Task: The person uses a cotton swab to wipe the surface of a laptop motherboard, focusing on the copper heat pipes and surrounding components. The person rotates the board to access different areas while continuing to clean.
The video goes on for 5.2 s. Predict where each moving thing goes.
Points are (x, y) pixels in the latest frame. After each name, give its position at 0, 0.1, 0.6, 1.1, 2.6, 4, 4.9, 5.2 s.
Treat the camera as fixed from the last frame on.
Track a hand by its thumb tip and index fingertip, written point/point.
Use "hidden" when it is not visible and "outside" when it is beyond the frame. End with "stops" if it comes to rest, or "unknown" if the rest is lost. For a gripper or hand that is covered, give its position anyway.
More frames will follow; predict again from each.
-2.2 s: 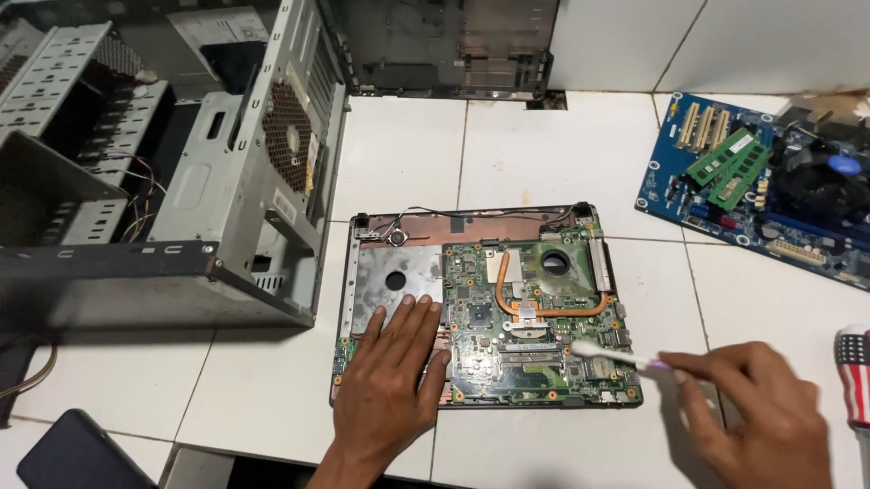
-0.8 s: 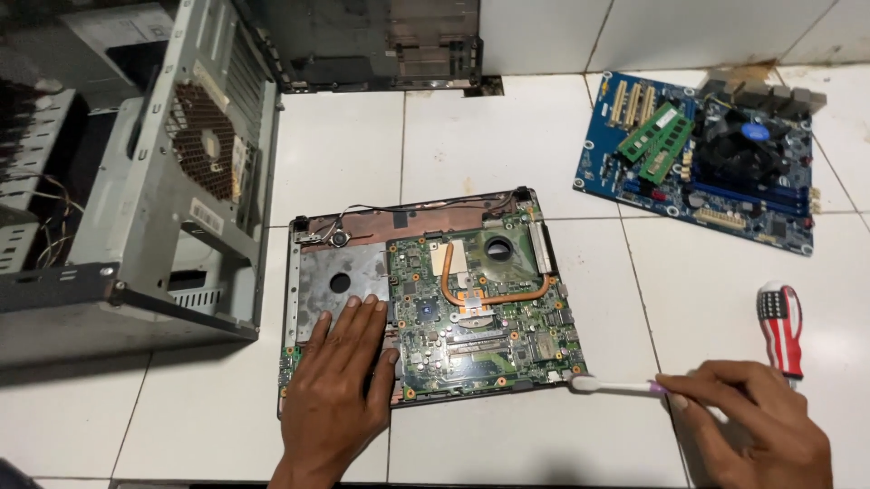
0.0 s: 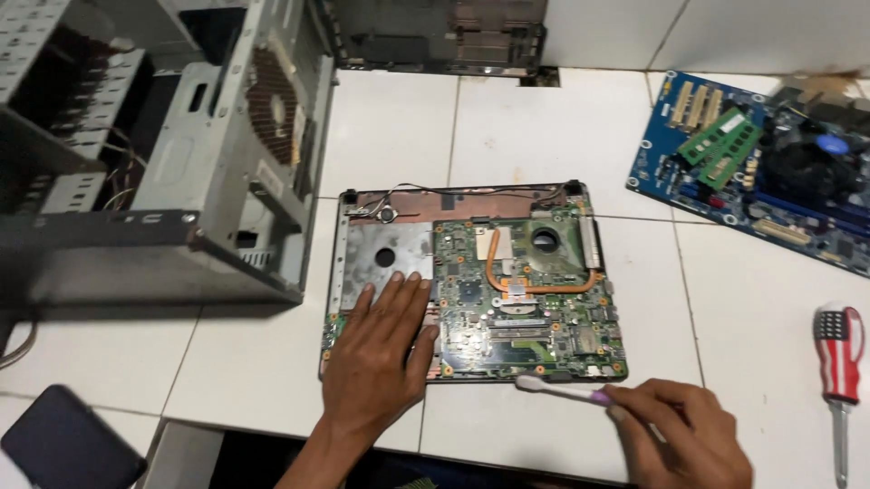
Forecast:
white and purple toothbrush: (582, 394) (527, 391) (409, 387) (369, 396) (364, 362) (559, 251) (622, 338) (592, 338)
laptop base with exposed green motherboard: (470, 284) (470, 283) (465, 288) (465, 288) (465, 288) (486, 258) (490, 221) (484, 217)
left hand: (436, 328)/(429, 286) (434, 330)/(428, 287) (323, 392)/(307, 335) (319, 385)/(310, 339) (315, 385)/(310, 341) (397, 296)/(371, 295) (449, 352)/(421, 261) (436, 345)/(414, 266)
right hand: (604, 401)/(600, 390) (558, 402)/(558, 392) (443, 400)/(439, 384) (399, 418)/(394, 395) (375, 417)/(373, 381) (583, 283)/(562, 268) (652, 353)/(651, 331) (627, 347)/(625, 327)

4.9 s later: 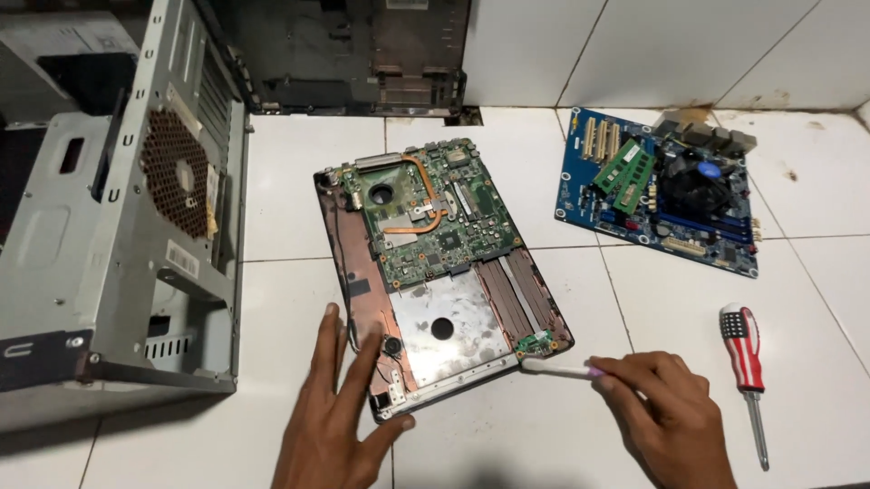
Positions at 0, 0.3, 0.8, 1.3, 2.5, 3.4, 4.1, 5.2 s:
white and purple toothbrush: (576, 369) (550, 374) (415, 413) (422, 400) (576, 359) (546, 394) (527, 369) (483, 345)
laptop base with exposed green motherboard: (438, 272) (432, 269) (427, 267) (424, 271) (433, 266) (427, 342) stops
left hand: (413, 416)/(372, 326) (399, 412)/(365, 332) (368, 419)/(347, 401) (369, 424)/(346, 405) (385, 413)/(363, 391) (324, 463)/(297, 471) (341, 469)/(297, 471) (336, 474)/(292, 473)
right hand: (605, 380)/(601, 359) (583, 378)/(578, 359) (445, 421)/(439, 410) (456, 406)/(447, 396) (610, 382)/(601, 366) (572, 411)/(564, 400) (553, 386)/(548, 372) (525, 349)/(510, 332)

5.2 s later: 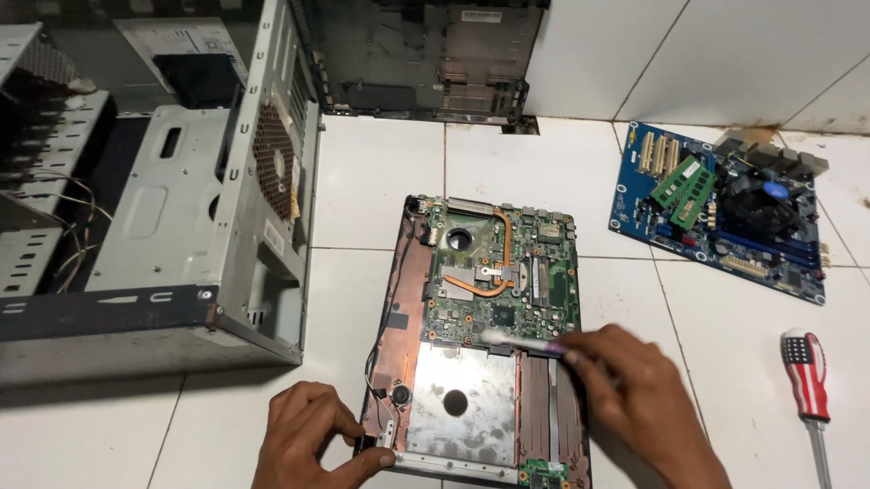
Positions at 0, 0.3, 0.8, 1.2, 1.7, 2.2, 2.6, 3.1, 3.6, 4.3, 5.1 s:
white and purple toothbrush: (538, 345) (534, 338) (486, 312) (477, 359) outside (572, 450) (660, 371) (579, 398) (568, 391) (586, 354) (473, 323)
laptop base with exposed green motherboard: (483, 337) (481, 335) (481, 333) (482, 334) (496, 349) (524, 310) (535, 323) (524, 338) (520, 334) (517, 335) (527, 335)
left hand: (392, 451)/(352, 445) (394, 451)/(351, 447) (393, 450)/(352, 446) (393, 450)/(353, 445) (420, 483)/(393, 462) (391, 328)/(385, 279) (427, 393)/(401, 398) (419, 417)/(395, 437) (416, 413)/(389, 435) (418, 411)/(390, 434) (405, 398)/(395, 386)
right hand: (581, 353)/(566, 335) (566, 357)/(553, 337) (512, 342)/(509, 323) (496, 381)/(488, 356) (553, 483)/(536, 462) (564, 463)/(588, 424) (660, 428)/(678, 372) (618, 402)/(602, 391) (609, 394)/(595, 382) (623, 368)/(609, 354) (506, 348)/(494, 327)

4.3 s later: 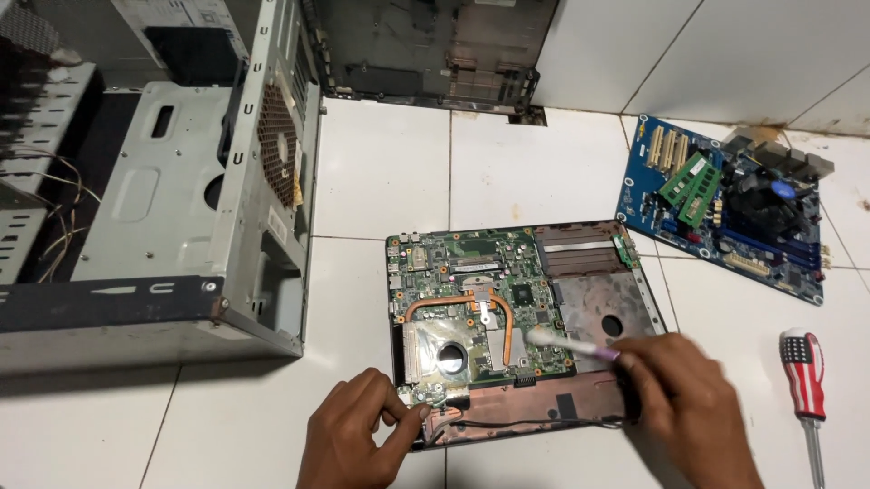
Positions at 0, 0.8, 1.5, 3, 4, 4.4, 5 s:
white and purple toothbrush: (593, 350) (479, 318) (426, 348) (424, 274) (528, 332) (521, 281) (541, 296)
left hand: (423, 405)/(395, 428) (409, 392)/(400, 379) (404, 384)/(401, 378) stops
right hand: (630, 366)/(615, 351) (512, 343)/(501, 321) (451, 403)/(437, 354) (456, 326)/(438, 282) (540, 371)/(537, 331) (547, 349)/(531, 296) (560, 358)/(551, 306)

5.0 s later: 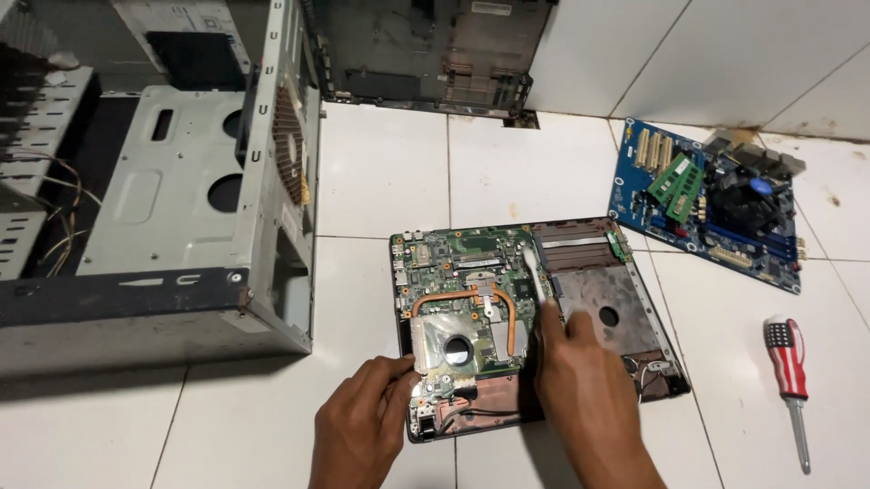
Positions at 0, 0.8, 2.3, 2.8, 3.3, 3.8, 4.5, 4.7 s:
white and purple toothbrush: (540, 289) (545, 251) (521, 265) (599, 351) (560, 371) (526, 325) (511, 350) (547, 356)
right hand: (561, 348)/(550, 299) (589, 263)/(562, 242) (556, 273)/(533, 259) (644, 372)/(620, 342) (604, 390)/(584, 363) (554, 346)/(540, 326) (557, 376)/(537, 346) (591, 393)/(572, 361)

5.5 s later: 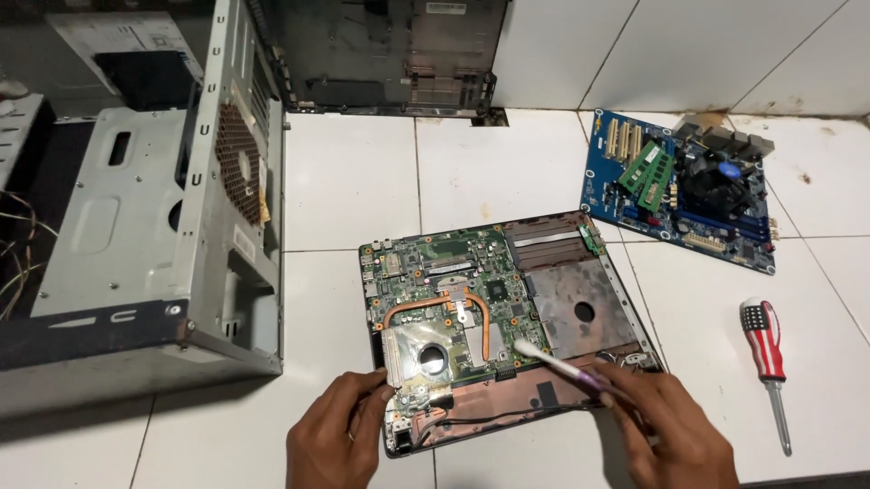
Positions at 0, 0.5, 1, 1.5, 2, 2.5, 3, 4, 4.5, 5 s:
white and purple toothbrush: (568, 371) (561, 365) (535, 326) (523, 290) (509, 284) (470, 270) (441, 251) (408, 296) (414, 382) (407, 363)
right hand: (616, 408)/(593, 366) (621, 417)/(584, 363) (537, 409)/(539, 347) (525, 351)/(525, 309) (533, 326)/(524, 292) (526, 296)/(490, 265) (502, 268)/(456, 245) (484, 359)/(428, 300) (453, 446)/(428, 391) (422, 461)/(414, 387)

